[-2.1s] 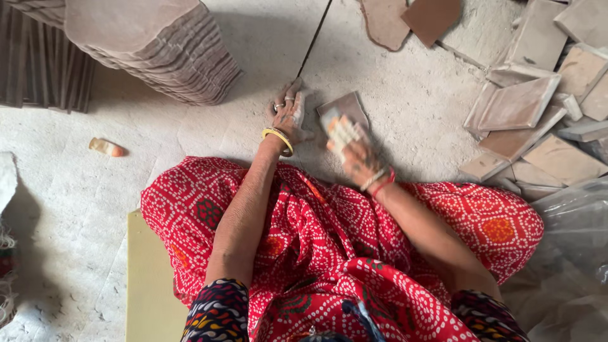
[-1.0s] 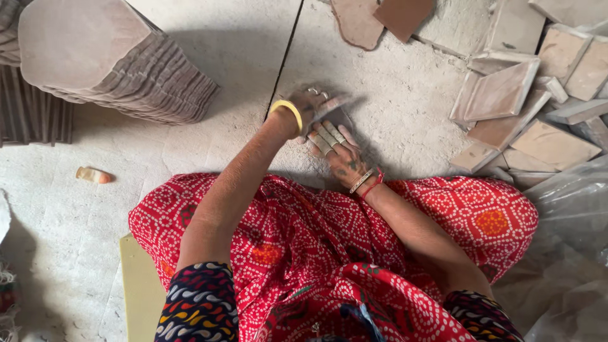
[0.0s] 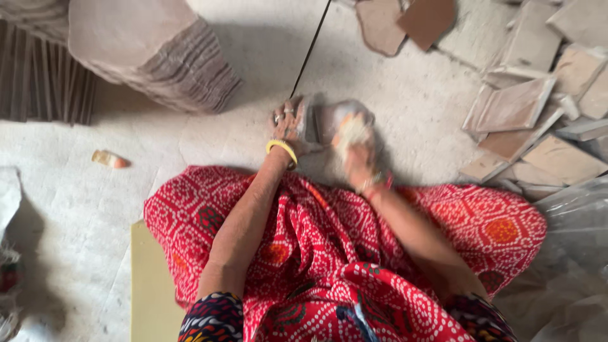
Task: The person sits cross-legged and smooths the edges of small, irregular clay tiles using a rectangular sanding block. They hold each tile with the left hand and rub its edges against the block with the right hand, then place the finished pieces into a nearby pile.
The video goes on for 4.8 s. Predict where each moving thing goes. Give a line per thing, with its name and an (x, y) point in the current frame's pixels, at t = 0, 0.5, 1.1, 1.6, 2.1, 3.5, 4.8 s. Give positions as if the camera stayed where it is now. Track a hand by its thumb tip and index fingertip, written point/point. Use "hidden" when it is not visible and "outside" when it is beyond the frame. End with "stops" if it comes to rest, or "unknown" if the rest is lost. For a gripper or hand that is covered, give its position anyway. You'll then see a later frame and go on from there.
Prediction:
small irregular brown clay tile: (336, 120) (336, 120) (336, 120) (336, 120) (336, 120) (336, 120) (352, 158)
rectangular gray sanding block: (351, 125) (365, 111) (348, 106) (331, 114) (336, 132) (374, 87) (395, 113)
left hand: (324, 150)/(301, 97) (322, 151)/(300, 101) (305, 144)/(291, 106) (301, 152)/(291, 140) (308, 139)/(293, 105) (292, 119)/(292, 103) (340, 129)/(335, 117)
right hand: (341, 139)/(340, 125) (359, 145)/(358, 133) (336, 144)/(329, 131) (335, 142)/(325, 133) (342, 151)/(340, 136) (374, 126)/(373, 120) (400, 137)/(402, 111)

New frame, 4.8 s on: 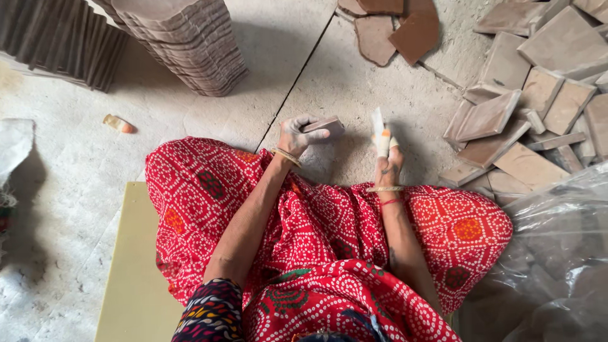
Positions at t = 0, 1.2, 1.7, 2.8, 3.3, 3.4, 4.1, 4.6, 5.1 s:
small irregular brown clay tile: (323, 127) (334, 139) (339, 136) (320, 132) (329, 127) (339, 122) (336, 125) (335, 114) (309, 140)
rectangular gray sanding block: (378, 125) (343, 133) (353, 132) (338, 128) (342, 126) (367, 139) (354, 124) (375, 135) (318, 128)
left hand: (328, 135)/(324, 124) (342, 160)/(339, 152) (337, 155)/(336, 151) (352, 154)/(352, 133) (339, 151)/(342, 144) (343, 150)/(342, 137) (343, 150)/(341, 143) (342, 139)/(341, 129) (315, 156)/(318, 139)
right hand: (382, 147)/(386, 125) (338, 162)/(346, 143) (356, 156)/(357, 141) (341, 155)/(340, 139) (346, 148)/(345, 136) (374, 156)/(374, 141) (348, 146)/(349, 133) (381, 164)/(381, 154) (328, 152)/(324, 135)

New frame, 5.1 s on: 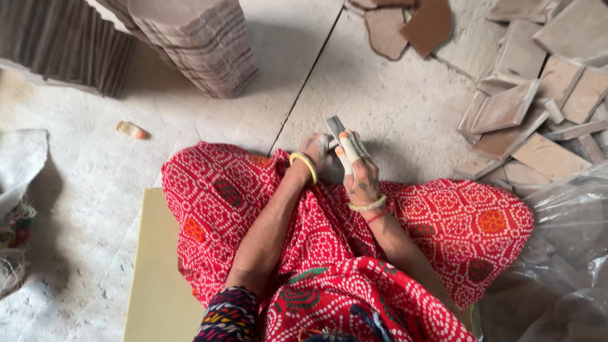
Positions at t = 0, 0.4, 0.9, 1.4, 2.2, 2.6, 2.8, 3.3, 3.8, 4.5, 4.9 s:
small irregular brown clay tile: (333, 144) (343, 138) (340, 141) (340, 146) (343, 155) (342, 155) (344, 154) (353, 142) (344, 156) (349, 151) (344, 153)
rectangular gray sanding block: (337, 130) (339, 129) (352, 128) (360, 136) (348, 128) (352, 129) (347, 135) (330, 149) (342, 130) (361, 117) (351, 123)
left hand: (331, 156)/(334, 139) (339, 156)/(345, 140) (344, 152)/(348, 139) (340, 161)/(344, 140) (350, 165)/(346, 153) (349, 165)/(343, 155) (351, 165)/(345, 154) (352, 155)/(353, 149) (356, 167)/(351, 160) (348, 169)/(349, 150) (350, 163)/(349, 150)
right hand: (348, 154)/(344, 137) (359, 159)/(349, 140) (368, 154)/(362, 139) (362, 146)/(359, 140) (356, 147)/(354, 133) (356, 156)/(357, 143) (352, 158)/(354, 147) (337, 160)/(338, 149) (346, 147)/(348, 135) (365, 137)/(366, 124) (359, 140)/(361, 126)

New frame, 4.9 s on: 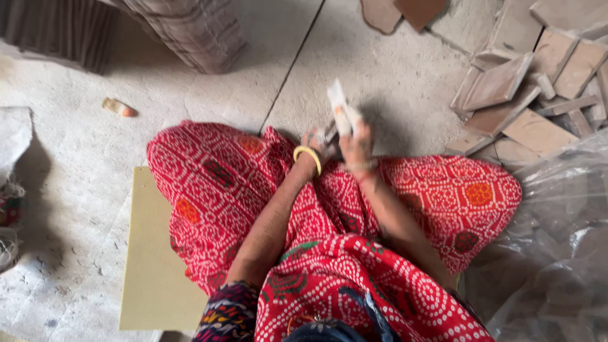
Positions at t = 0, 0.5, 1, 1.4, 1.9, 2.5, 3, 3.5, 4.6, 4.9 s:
small irregular brown clay tile: (332, 131) (337, 129) (345, 135) (336, 133) (333, 130) (332, 127) (340, 124) (334, 120) (340, 118) (340, 122)
rectangular gray sanding block: (338, 100) (350, 99) (357, 94) (340, 92) (342, 87) (348, 94) (348, 93) (347, 101) (353, 103) (352, 105)
left hand: (338, 142)/(337, 129) (337, 145)/(339, 118) (336, 154)/(335, 127) (336, 150)/(337, 121) (333, 143)/(337, 127) (333, 140)/(338, 127) (336, 135)/(346, 120) (338, 134)/(345, 123) stops
right hand: (346, 117)/(348, 103) (359, 116)/(358, 105) (362, 105)/(364, 97) (351, 108)/(353, 99) (349, 103)/(348, 91) (355, 114)/(352, 100) (356, 110)/(358, 111) (353, 114)/(355, 101) (356, 122)/(356, 109) (353, 120)/(354, 112)

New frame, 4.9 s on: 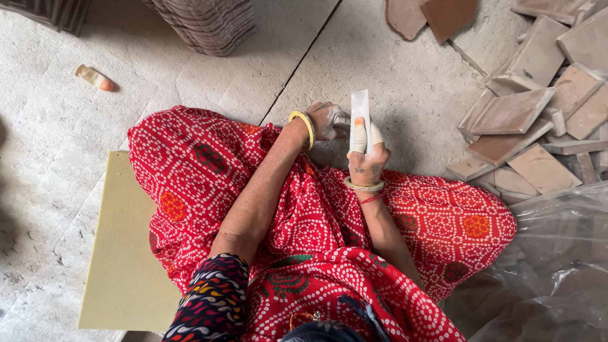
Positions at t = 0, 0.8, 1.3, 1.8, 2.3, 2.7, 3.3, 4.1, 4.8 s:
small irregular brown clay tile: (342, 123) (339, 129) (335, 124) (332, 123) (337, 127) (345, 137) (343, 138) (345, 134) (336, 135)
rectangular gray sanding block: (360, 112) (353, 97) (349, 105) (344, 107) (355, 113) (362, 111) (365, 107) (375, 95) (346, 96)
left hand: (342, 139)/(348, 122) (329, 139)/(341, 127) (331, 136)/(336, 119) (329, 137)/(340, 121) (333, 142)/(340, 126) (341, 155)/(350, 128) (339, 153)/(346, 131) (334, 150)/(345, 124) (332, 145)/(339, 129)
right hand: (359, 128)/(361, 119) (351, 122)/(356, 116) (349, 123)/(351, 115) (346, 125)/(350, 116) (364, 138)/(365, 120) (363, 132)/(367, 123) (368, 135)/(370, 119) (370, 111)/(369, 110) (350, 118)/(350, 109)

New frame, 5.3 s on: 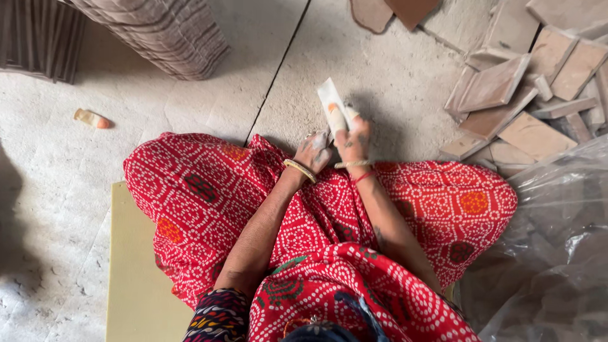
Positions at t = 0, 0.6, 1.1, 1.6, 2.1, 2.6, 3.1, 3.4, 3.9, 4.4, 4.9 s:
small irregular brown clay tile: (331, 136) (325, 139) (327, 146) (335, 140) (338, 141) (340, 143) (337, 136) (336, 140) (338, 138) (345, 142) (343, 136)
rectangular gray sanding block: (331, 99) (326, 103) (327, 108) (363, 95) (346, 109) (348, 102) (362, 116) (349, 112) (353, 112) (347, 118) (344, 115)
left hand: (331, 151)/(331, 133) (336, 157)/(341, 127) (334, 159)/(343, 130) (326, 163)/(344, 125) (328, 160)/(354, 129) (325, 165)/(354, 134) (325, 160)/(352, 130) (330, 164)/(355, 138) (331, 159)/(355, 131) (340, 160)/(354, 149) (341, 158)/(353, 146)
right hand: (339, 113)/(338, 107) (335, 119)/(332, 114) (339, 120)/(338, 114) (365, 109)/(365, 105) (355, 116)/(359, 109) (356, 119)/(358, 109) (372, 129)/(368, 126) (356, 128)/(354, 123) (359, 132)/(356, 127) (353, 129)/(355, 122) (352, 127)/(355, 116)

